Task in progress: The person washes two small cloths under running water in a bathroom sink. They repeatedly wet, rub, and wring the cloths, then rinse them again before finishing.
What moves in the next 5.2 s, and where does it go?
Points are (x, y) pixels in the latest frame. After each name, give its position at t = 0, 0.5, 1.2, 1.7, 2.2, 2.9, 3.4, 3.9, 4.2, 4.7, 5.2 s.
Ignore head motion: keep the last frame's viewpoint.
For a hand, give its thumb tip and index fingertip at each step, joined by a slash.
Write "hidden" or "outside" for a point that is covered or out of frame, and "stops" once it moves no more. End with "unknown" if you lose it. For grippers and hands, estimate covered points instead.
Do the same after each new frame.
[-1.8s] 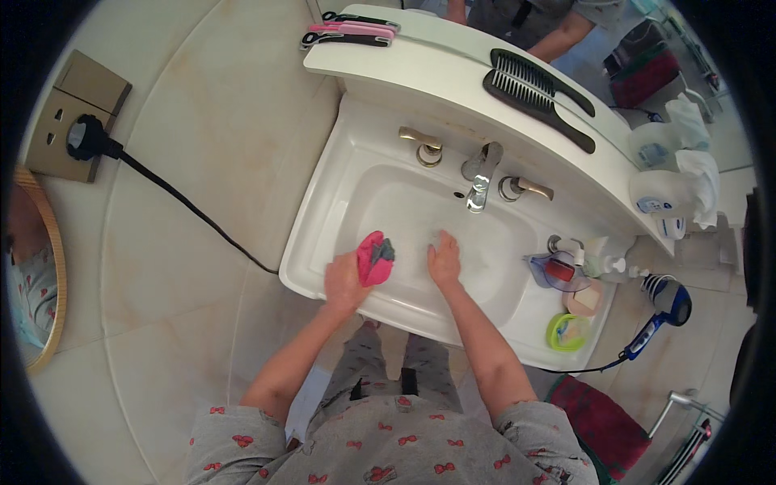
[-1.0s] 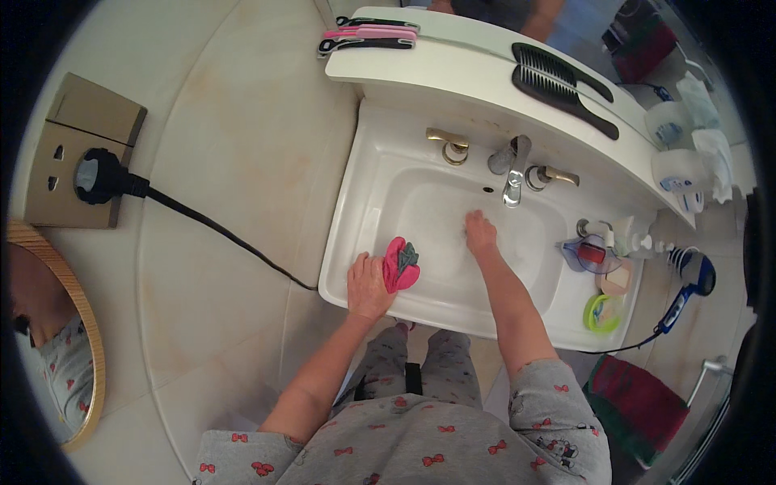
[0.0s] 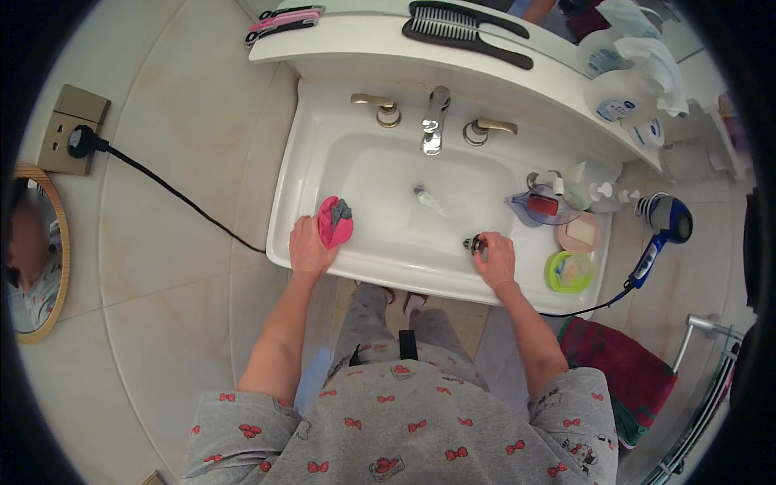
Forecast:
pink cloth: (332, 226) (330, 226) (328, 226) (329, 226) (334, 228) (338, 230) (336, 229) (338, 191) (398, 129) (397, 130) (399, 117)
gray cloth: (342, 211) (339, 211) (337, 211) (338, 211) (343, 214) (347, 215) (345, 215) (337, 162) hidden hidden hidden
metal drain stopper: (475, 245) (474, 246) (473, 245) (473, 247) (474, 249) (475, 248) (474, 247) (472, 247) (471, 248) (468, 248) (428, 184)
left hand: (335, 238)/(323, 219) (332, 239)/(320, 219) (332, 240)/(318, 220) (331, 240)/(318, 220) (334, 241)/(323, 220) (337, 240)/(324, 220) (336, 241)/(324, 220) (355, 201)/(347, 185) (405, 130)/(405, 121) (397, 117)/(399, 111) (399, 107)/(405, 104)
right hand: (480, 252)/(483, 239) (478, 253)/(480, 241) (478, 254)/(481, 241) (479, 253)/(480, 242) (480, 257)/(481, 244) (482, 256)/(483, 243) (480, 254)/(482, 244) (477, 250)/(479, 243) (476, 252)/(479, 246) (474, 252)/(477, 245) (432, 185)/(438, 178)

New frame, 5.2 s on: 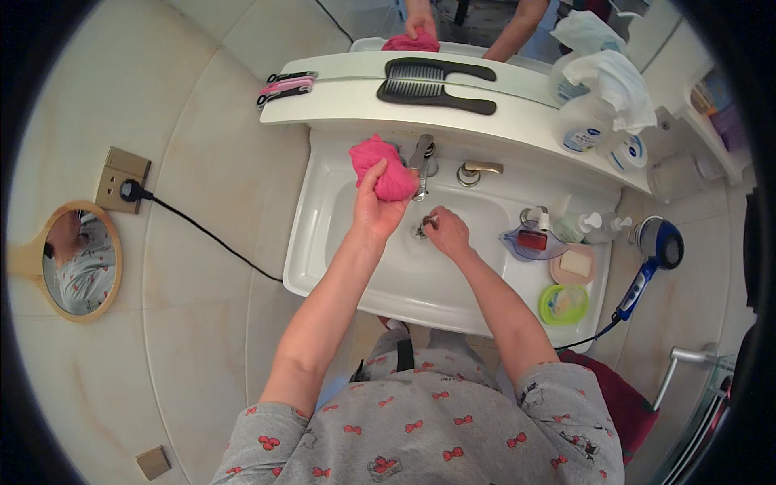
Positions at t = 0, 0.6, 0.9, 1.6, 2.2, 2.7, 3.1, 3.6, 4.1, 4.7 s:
pink cloth: (384, 169) (366, 265) (371, 263) stops
metal drain stopper: (426, 224) (401, 214) (395, 199) (408, 230) (414, 214) (421, 223) (408, 232) (405, 225) (428, 240) (439, 248)
left hand: (381, 161)/(392, 156) (373, 276)/(358, 259) (374, 277)/(360, 261) (370, 274)/(356, 261) stops
right hand: (429, 224)/(435, 218) (405, 202)/(411, 211) (405, 189)/(402, 202) (408, 215)/(414, 225) (418, 200)/(426, 211) (423, 213)/(432, 221) (408, 220)/(414, 234) (408, 214)/(412, 226) (425, 233)/(441, 235) (435, 240)/(442, 234)

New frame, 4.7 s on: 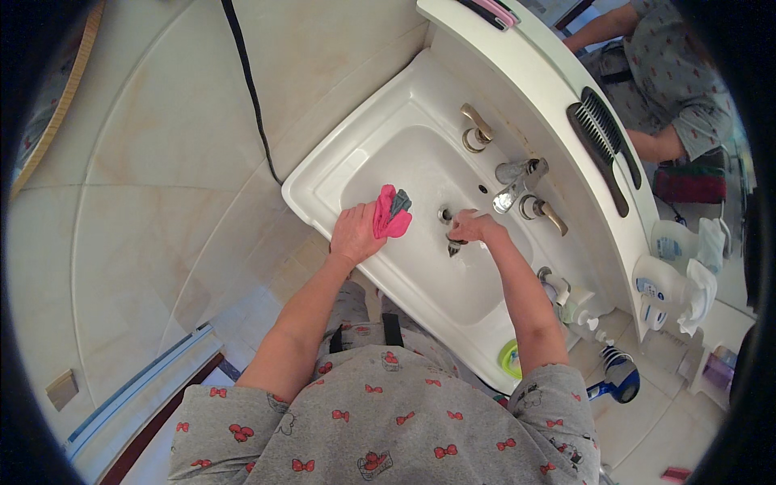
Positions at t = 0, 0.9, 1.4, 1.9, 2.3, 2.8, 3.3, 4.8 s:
pink cloth: (389, 216) (386, 216) (388, 216) (387, 216) (387, 217) (385, 217) (415, 217) (480, 313)
gray cloth: (400, 201) (398, 201) (399, 202) (399, 201) (398, 202) (398, 201) (428, 207) (502, 315)
metal drain stopper: (456, 244) (463, 244) (444, 205) (448, 212) stops
left hand: (382, 227)/(378, 207) (378, 228)/(375, 208) (380, 230)/(376, 207) (381, 231)/(376, 207) (379, 232)/(375, 210) (380, 229)/(377, 208) (414, 229)/(410, 203) (475, 227)/(471, 219)
right hand: (453, 232)/(460, 229) (459, 232)/(468, 230) (444, 200)/(453, 193) (451, 215)/(460, 204) (448, 245)/(447, 218) (452, 189)/(441, 191) (454, 227)/(438, 232) (491, 334)/(505, 331)

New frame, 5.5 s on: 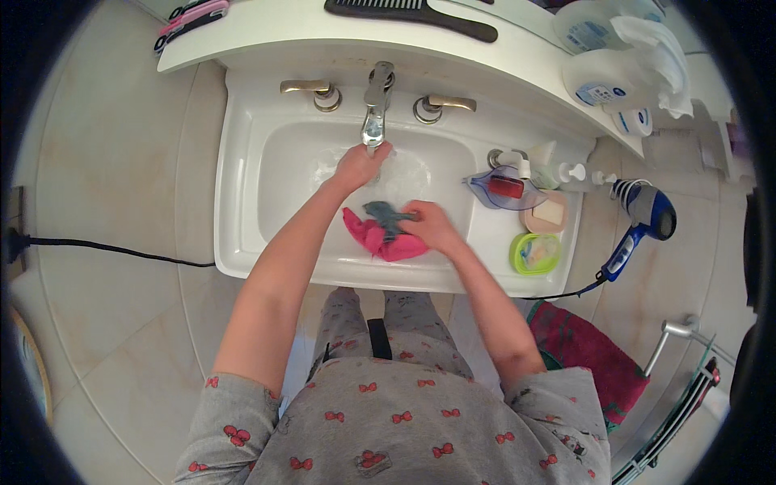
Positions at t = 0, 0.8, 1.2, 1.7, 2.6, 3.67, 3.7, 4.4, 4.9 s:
pink cloth: (383, 241) (387, 285) (239, 258) (269, 125) (342, 107) hidden hidden (311, 147) (313, 135)
gray cloth: (388, 218) (377, 252) (244, 229) (284, 104) (375, 91) (425, 98) (424, 101) (326, 130) (265, 115)
left hand: (386, 148)/(380, 153) (354, 146)/(354, 134) (349, 158)/(350, 142) (308, 143)/(307, 125) (283, 214)/(283, 191) (278, 215)/(284, 197) (278, 214)/(284, 197) (278, 217)/(283, 198) (266, 202)/(258, 184)
right hand: (401, 227)/(402, 218) (387, 283)/(380, 258) (249, 261)/(251, 232) (284, 129)/(296, 107) (351, 100)/(375, 92) (407, 117)/(428, 96) (404, 123)/(424, 100) (322, 142)/(332, 124) (251, 126)/(262, 111)

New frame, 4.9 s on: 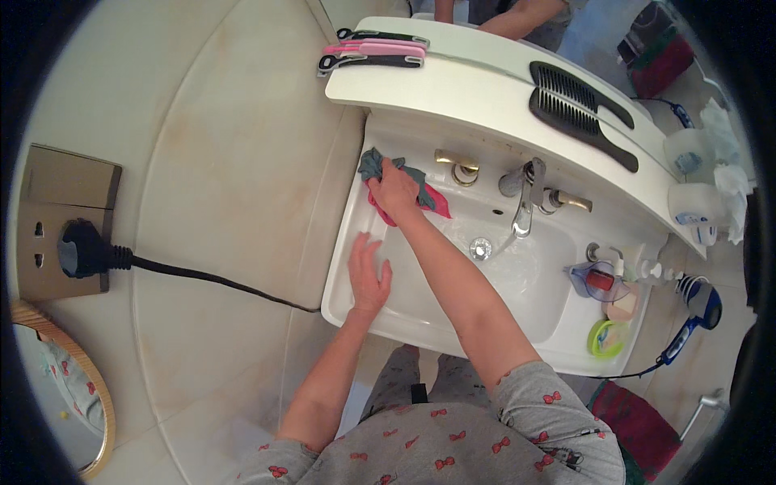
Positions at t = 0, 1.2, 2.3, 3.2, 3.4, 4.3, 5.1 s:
pink cloth: (434, 204) (496, 289) (456, 268) (486, 235) (453, 262) (485, 242) (456, 272)
gray cloth: (388, 172) (500, 266) (473, 245) (451, 252) (449, 257) (462, 257) (435, 245)
left hand: (385, 262)/(380, 243) (504, 239)/(493, 243) (453, 242)/(465, 249) (439, 256)/(426, 253) (439, 241)/(459, 243) (414, 235)/(406, 228) (447, 257)/(462, 266)
right hand: (373, 180)/(385, 167) (505, 279)/(503, 258) (454, 278)/(459, 273) (471, 260)/(486, 238) (455, 277)/(456, 257) (508, 268)/(508, 259) (449, 282)/(455, 269)

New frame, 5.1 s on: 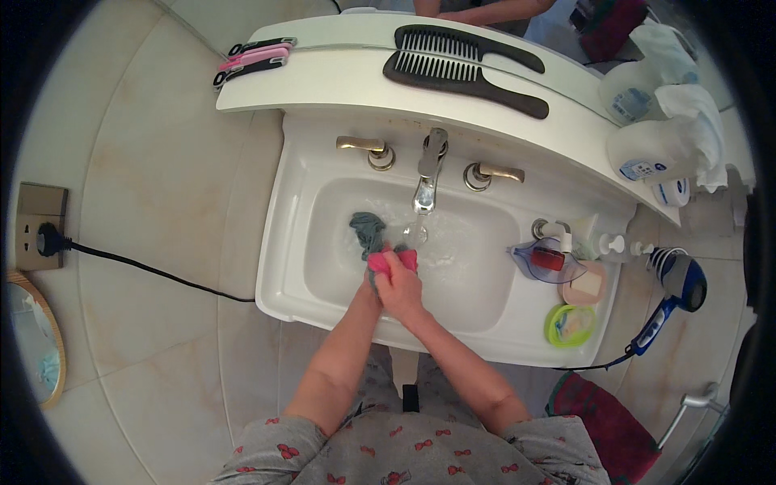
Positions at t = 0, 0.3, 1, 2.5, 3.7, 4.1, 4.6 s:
pink cloth: (392, 261) (409, 232) (448, 246) (399, 261) (401, 222) (403, 240) (405, 264)
gray cloth: (367, 234) (392, 245) (349, 243) (410, 255) (405, 235) (393, 261) (408, 252)
left hand: (387, 247)/(404, 254) (396, 241)/(403, 241) (353, 246)/(346, 235) (390, 251)/(388, 243) (393, 245)/(386, 229) (387, 227)/(413, 231) (397, 252)/(398, 249)
right hand: (376, 270)/(383, 257) (407, 234)/(411, 233) (455, 230)/(450, 224) (427, 232)/(437, 237) (425, 248)/(427, 230) (391, 275)/(389, 255) (424, 253)/(423, 245)

